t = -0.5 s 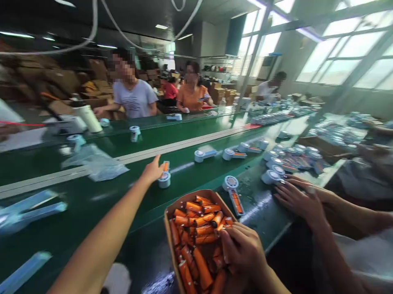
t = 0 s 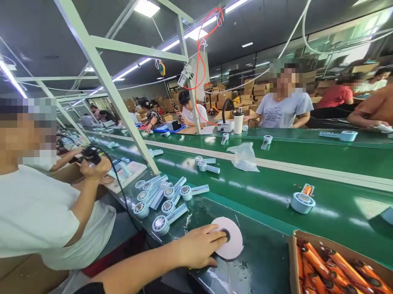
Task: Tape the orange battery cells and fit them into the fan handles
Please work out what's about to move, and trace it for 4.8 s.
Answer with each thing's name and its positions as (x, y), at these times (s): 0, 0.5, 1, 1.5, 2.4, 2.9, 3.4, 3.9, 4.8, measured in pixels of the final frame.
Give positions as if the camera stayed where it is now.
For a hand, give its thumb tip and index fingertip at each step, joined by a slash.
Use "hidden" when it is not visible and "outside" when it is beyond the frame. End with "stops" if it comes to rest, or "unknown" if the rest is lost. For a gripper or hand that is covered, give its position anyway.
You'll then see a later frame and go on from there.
white tape roll: (225, 238) (270, 248) (254, 267) (266, 269) (278, 271) outside (217, 218) stops
light blue fan housing: (388, 216) (388, 216) (388, 216) (388, 216) (388, 216) (388, 216) (388, 216) outside (280, 208)
orange battery cell: hidden hidden hidden outside outside hidden hidden hidden (296, 202)
left hand: (219, 268)/(228, 239) (255, 268)/(275, 267) (250, 282)/(250, 256) (252, 279)/(265, 275) (253, 273)/(285, 288) outside (312, 250)/(307, 234) outside (281, 202)/(277, 200)

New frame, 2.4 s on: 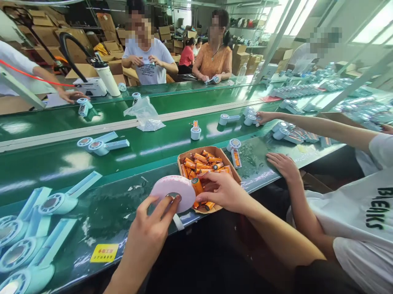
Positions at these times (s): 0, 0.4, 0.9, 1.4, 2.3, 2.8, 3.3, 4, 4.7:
white tape roll: (173, 194) (189, 217) (120, 202) (120, 202) (120, 202) (120, 202) (120, 202) (150, 200) (163, 204)
light blue fan housing: (227, 119) (227, 119) (227, 119) (237, 117) (173, 154) (174, 152) (171, 144) (195, 133) (195, 133)
orange battery cell: (198, 187) (239, 166) (275, 155) (262, 158) (172, 143) (169, 149) (172, 147) (181, 142) (181, 142)
left hand: (160, 212)/(178, 199) (181, 225)/(185, 213) (183, 166)/(181, 159) (240, 121)/(239, 117) (170, 149)/(168, 149) (174, 147)/(172, 144) (147, 178)/(150, 171) (148, 217)/(155, 205) (160, 220)/(167, 211)
right hand: (193, 200)/(196, 185) (242, 166)/(240, 160) (270, 158)/(268, 155) (256, 167)/(258, 164) (174, 144)/(171, 140) (174, 152)/(172, 151) (175, 138)/(178, 141) (178, 269)/(193, 265) (211, 179)/(210, 169)

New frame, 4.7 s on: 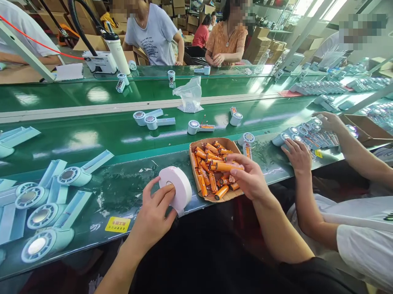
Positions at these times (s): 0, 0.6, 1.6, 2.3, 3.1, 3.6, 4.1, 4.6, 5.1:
white tape roll: (175, 188) (182, 189) (180, 184) (149, 178) (149, 174) (149, 174) (149, 174) (149, 174) (146, 180)
light blue fan housing: (157, 123) (157, 123) (157, 123) (157, 123) (188, 126) (186, 130) (192, 127) (191, 124) (193, 113)
orange battery cell: (223, 167) (199, 180) (215, 172) (267, 151) (219, 126) (195, 126) (197, 127) hidden hidden
left hand: (171, 202)/(179, 195) (175, 202)/(185, 193) (193, 196)/(187, 185) (159, 163)/(159, 158) (183, 134)/(183, 136) (188, 126)/(188, 127) (191, 125)/(192, 126) (192, 125)/(195, 124) (137, 196)/(146, 185)
right hand: (228, 169)/(225, 159) (206, 184)/(197, 179) (211, 173)/(218, 161) (263, 151)/(277, 140) (218, 128)/(217, 119) (194, 133)/(193, 126) (195, 136)/(193, 128) (194, 133)/(195, 132) (191, 124)/(192, 135)

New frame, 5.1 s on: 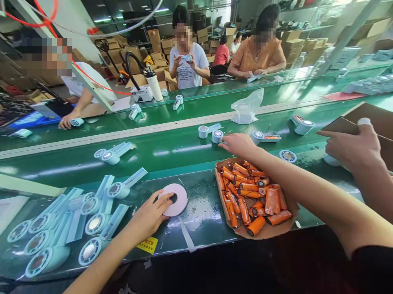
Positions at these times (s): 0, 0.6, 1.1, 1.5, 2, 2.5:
white tape roll: (173, 199) (181, 195) (198, 198) (205, 198) (207, 195) (205, 193)
light blue fan housing: (219, 137) (237, 137) stops
orange battery cell: hidden hidden hidden (260, 175) (240, 192) (243, 182)
left hand: (164, 213)/(172, 203) (189, 208)/(182, 190) (200, 219)/(201, 198) (199, 212)/(203, 200) (195, 208)/(211, 199) (212, 208)/(216, 193)
right hand: (215, 143)/(217, 154) (223, 244)/(220, 236) (239, 192)/(238, 192) (273, 157)/(246, 159) (237, 199)/(232, 195) (244, 183)/(241, 173)

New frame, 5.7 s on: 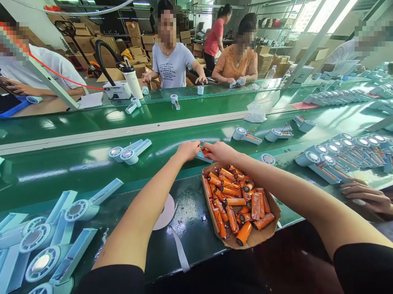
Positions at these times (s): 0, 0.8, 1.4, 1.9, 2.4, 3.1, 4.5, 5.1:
white tape roll: (163, 212) (163, 212) (179, 219) (180, 214) (192, 216) (189, 220) (161, 218) (161, 218)
light blue fan housing: (201, 156) (197, 152) (218, 161) stops
light blue fan housing: (134, 153) (134, 153) (134, 153) (134, 153) (134, 153) (134, 153) (134, 153) (188, 148)
orange battery cell: (204, 151) (213, 156) (227, 164) stops
orange battery cell: hidden hidden hidden hidden (245, 189) (218, 211) (250, 194) (236, 155)
left hand: (200, 147)/(199, 149) (180, 181)/(182, 176) (166, 237)/(175, 227) (179, 236)/(184, 223) (180, 246)/(192, 227) (175, 238)/(196, 227) (183, 170)/(181, 162) (183, 153)/(184, 156)
right hand: (206, 156)/(202, 152) (205, 156)/(203, 158) (191, 276)/(191, 263) (213, 182)/(214, 180) (238, 183)/(228, 182) (211, 225)/(204, 200) (251, 202)/(262, 201) (232, 162)/(240, 147)

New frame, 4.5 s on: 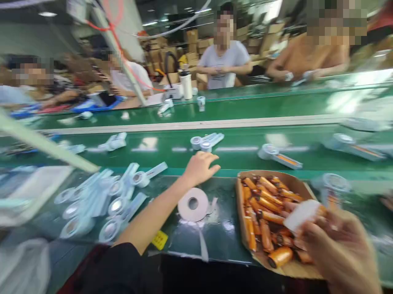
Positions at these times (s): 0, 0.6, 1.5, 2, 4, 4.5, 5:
white tape roll: (193, 204) (193, 204) (193, 204) (193, 204) outside outside outside
light blue fan housing: (209, 143) (228, 147) (232, 148) (232, 145) hidden hidden hidden
orange battery cell: (305, 216) (294, 164) (241, 148) (240, 149) hidden hidden hidden
left hand: (221, 167)/(221, 159) (223, 151)/(223, 154) (237, 147)/(234, 143) (239, 140)/(241, 138) outside outside outside
right hand: (306, 224)/(324, 231) (287, 170)/(301, 156) (241, 153)/(235, 148) (239, 152)/(235, 151) (166, 278)/(166, 269) unknown

